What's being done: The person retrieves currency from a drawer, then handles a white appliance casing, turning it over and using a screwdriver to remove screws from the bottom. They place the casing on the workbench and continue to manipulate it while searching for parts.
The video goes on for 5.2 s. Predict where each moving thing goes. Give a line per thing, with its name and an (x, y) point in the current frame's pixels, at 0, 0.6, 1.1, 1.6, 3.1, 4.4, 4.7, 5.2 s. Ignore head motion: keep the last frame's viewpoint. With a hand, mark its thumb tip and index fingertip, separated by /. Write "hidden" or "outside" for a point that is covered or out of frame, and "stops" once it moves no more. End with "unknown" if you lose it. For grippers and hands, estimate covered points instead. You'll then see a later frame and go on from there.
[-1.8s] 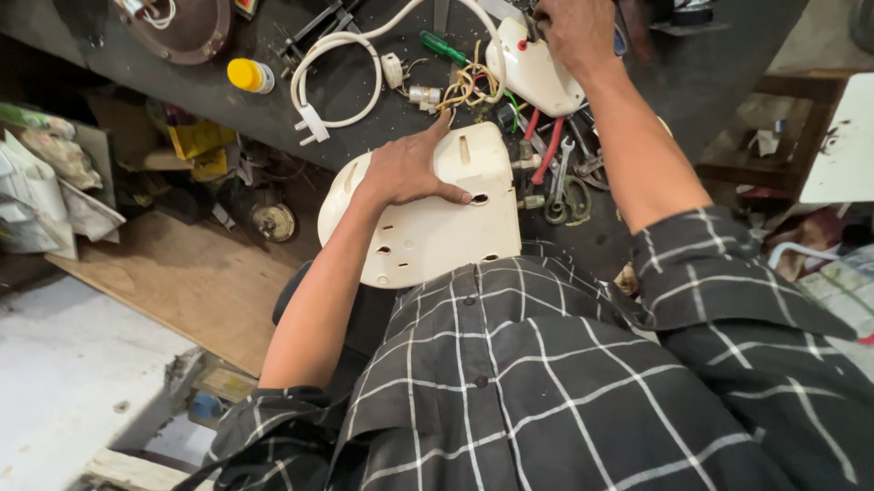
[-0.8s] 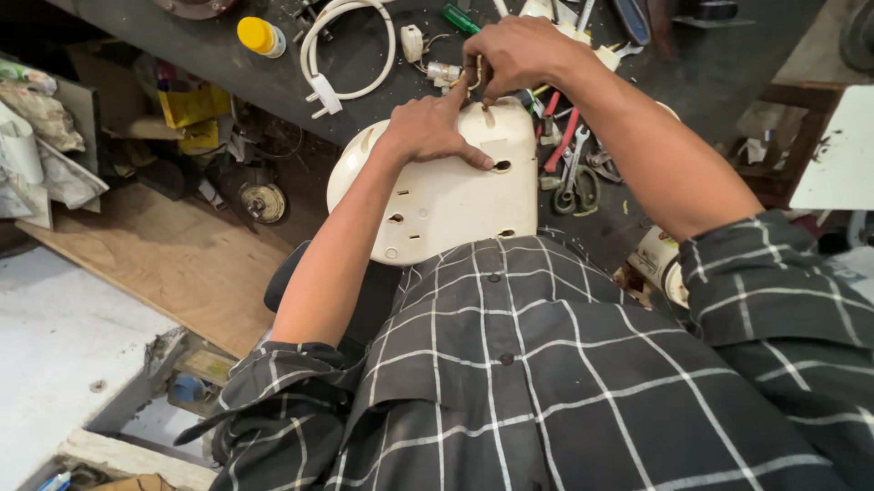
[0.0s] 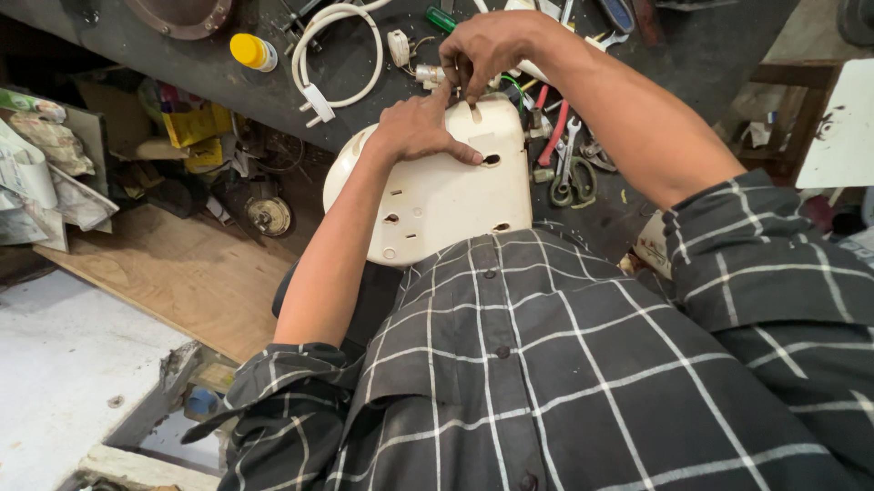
green-handled screwdriver: (441, 20) (441, 20) (441, 20) (441, 20) outside hidden hidden (485, 122)
stained half-round cream cover: hidden hidden (659, 105) (635, 133) stops
right hand: (472, 104)/(457, 81) (476, 102)/(461, 82) (473, 93)/(462, 74) (625, 106)/(634, 92) outside (518, 134)/(471, 124) (501, 128)/(463, 118) (486, 136)/(459, 97)

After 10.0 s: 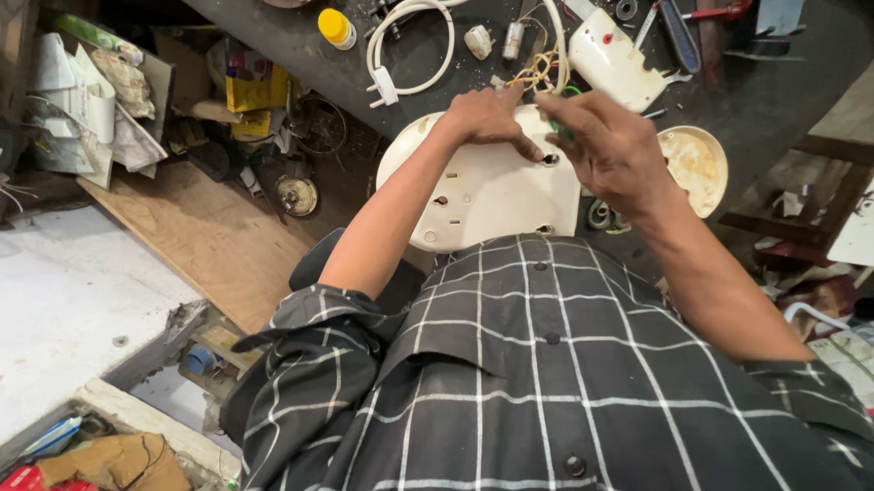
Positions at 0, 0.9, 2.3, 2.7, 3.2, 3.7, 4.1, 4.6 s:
green-handled screwdriver: (559, 127) hidden (630, 121) (571, 128) hidden hidden hidden hidden
left hand: (535, 161)/(514, 92) (537, 162)/(516, 89) (532, 167)/(512, 94) (526, 172)/(509, 90) (524, 173)/(508, 88) (524, 174)/(507, 94) (523, 172)/(508, 91) (518, 166)/(509, 90)
right hand: (550, 138)/(543, 101) (548, 136)/(534, 113) (621, 130)/(641, 95) (580, 149)/(561, 103) (593, 144)/(554, 97) (589, 151)/(533, 109) (580, 152)/(527, 112) (568, 165)/(526, 131)

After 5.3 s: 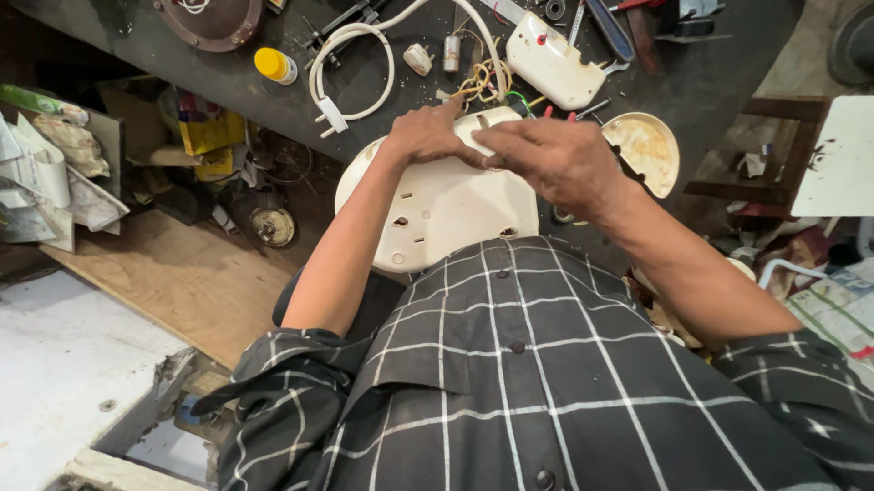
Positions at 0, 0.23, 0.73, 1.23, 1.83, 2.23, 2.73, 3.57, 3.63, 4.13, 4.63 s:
large white appliance casing: (440, 190) (439, 191) (441, 176) (441, 135) (445, 159) (439, 179) (432, 179) (420, 177) (419, 177) (419, 184) (418, 184)
green-handled screwdriver: hidden (496, 138) (477, 104) (627, 107) (733, 109) (594, 167) (587, 164) stops
small white cover with red indicator: (553, 63) (553, 63) (553, 63) (553, 63) (553, 63) (553, 63) (569, 41) (678, 16) (678, 7) outside outside
white power cord with attached wires: (373, 67) (373, 67) (373, 67) (373, 67) (373, 67) (373, 67) (373, 67) (373, 67) (373, 67) (373, 67) (376, 46)
pale green cylinder: hidden hidden hidden hidden hidden hidden hidden (535, 72) (535, 72) (538, 61) (565, 8)
left hand: (478, 166)/(455, 95) (487, 169)/(461, 94) (388, 176)/(332, 139) (356, 155)/(340, 147) (370, 193)/(341, 168) (364, 225)/(351, 192) (355, 221)/(347, 187) (340, 204)/(341, 172) (340, 204)/(340, 171) (340, 211)/(339, 176) (340, 211)/(341, 176)
right hand: (499, 161)/(475, 133) (493, 153)/(472, 109) (488, 108)/(481, 70) (653, 1)/(639, 6) (749, 100)/(797, 84) (597, 174)/(607, 164) (556, 107)/(585, 54) (624, 119)/(666, 73) (619, 109)/(658, 65) (521, 116)/(512, 77) (537, 68)/(555, 51)

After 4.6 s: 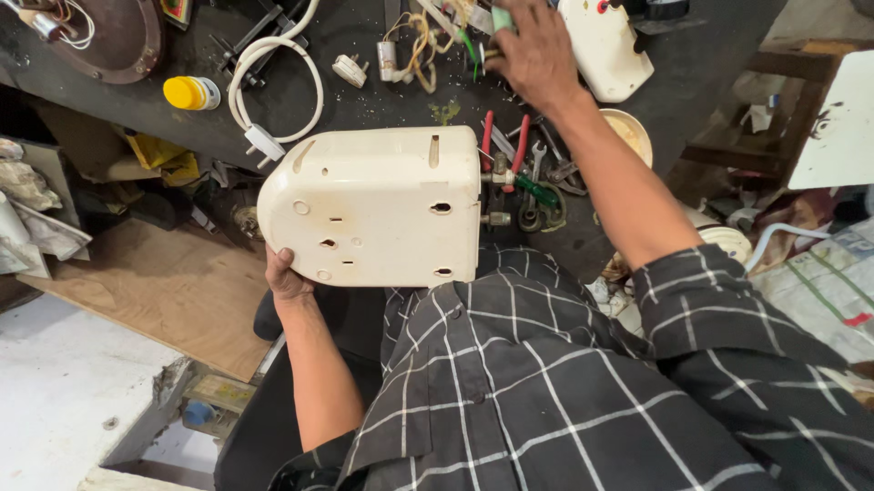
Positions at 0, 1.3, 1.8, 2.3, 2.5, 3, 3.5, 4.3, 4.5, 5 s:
large white appliance casing: (373, 207) (374, 205) (375, 200) (376, 187) (377, 186) (378, 173) (389, 158) (397, 130) (388, 136) (396, 123)
blue-handled pipe wrench: hidden outside outside (492, 12) outside outside outside stops
pale green cylinder: (503, 19) (477, 24) stops
small dark screw: hidden hidden hidden hidden hidden hidden hidden (459, 52) (389, 127) (327, 188)
left hand: (291, 251)/(292, 205) (289, 249)/(293, 205) (288, 240)/(287, 195) (281, 211)/(279, 163) (281, 209)/(277, 156) (280, 182)/(272, 118) (284, 160)/(267, 107) (292, 108)/(266, 68) (304, 155)/(261, 106) (388, 189)/(323, 148)
right hand: (489, 69)/(507, 51) (545, 52)/(551, 5) (525, 37)/outside (499, 98)/(491, 39) (539, 83)/(524, 37) (571, 45)/(556, 28) (517, 54)/(527, 42) (478, 66)/(469, 59) (399, 129)/(396, 128) (336, 187)/(332, 178)

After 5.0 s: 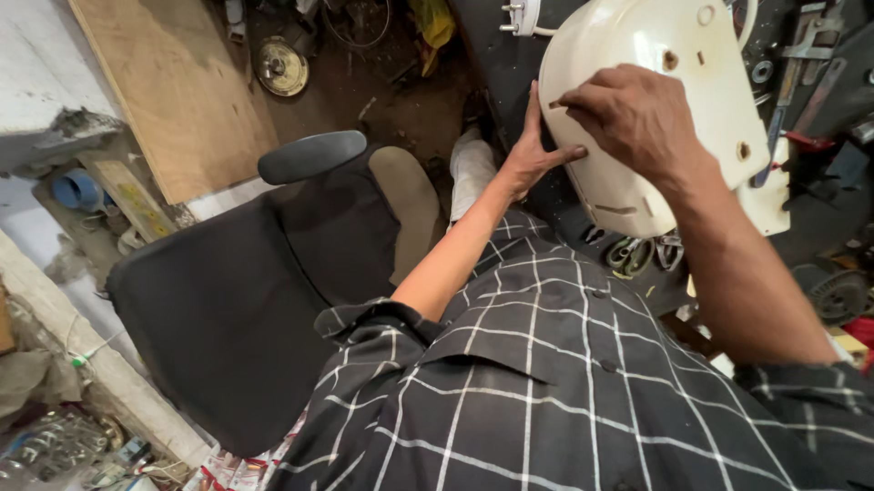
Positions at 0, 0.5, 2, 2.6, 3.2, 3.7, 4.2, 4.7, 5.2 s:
large white appliance casing: (649, 109) (644, 113) (645, 113) (642, 109) (636, 119) (638, 111) (628, 112) (626, 114) (616, 116)
green-handled screwdriver: (711, 233) (711, 233) (711, 233) (711, 233) (711, 233) (728, 214) (801, 242) hidden hidden
small dark screw: (557, 104) hidden hidden (742, 150) hidden hidden hidden hidden hidden
left hand: (591, 150)/(536, 72) (591, 121)/(538, 74) (626, 134)/(533, 83) (609, 145)/(519, 95) (597, 148)/(512, 93) (591, 146)/(510, 93) (579, 146)/(502, 93) (574, 146)/(500, 92) (564, 150)/(493, 95)
right hand: (570, 110)/(570, 101) (556, 85)/(562, 81) (582, 58)/(580, 46) (751, 173)/(753, 160) (760, 227)/(765, 221) (699, 227)/(714, 213) (763, 256)/(775, 244) (716, 179)/(722, 170) (701, 179)/(712, 169)

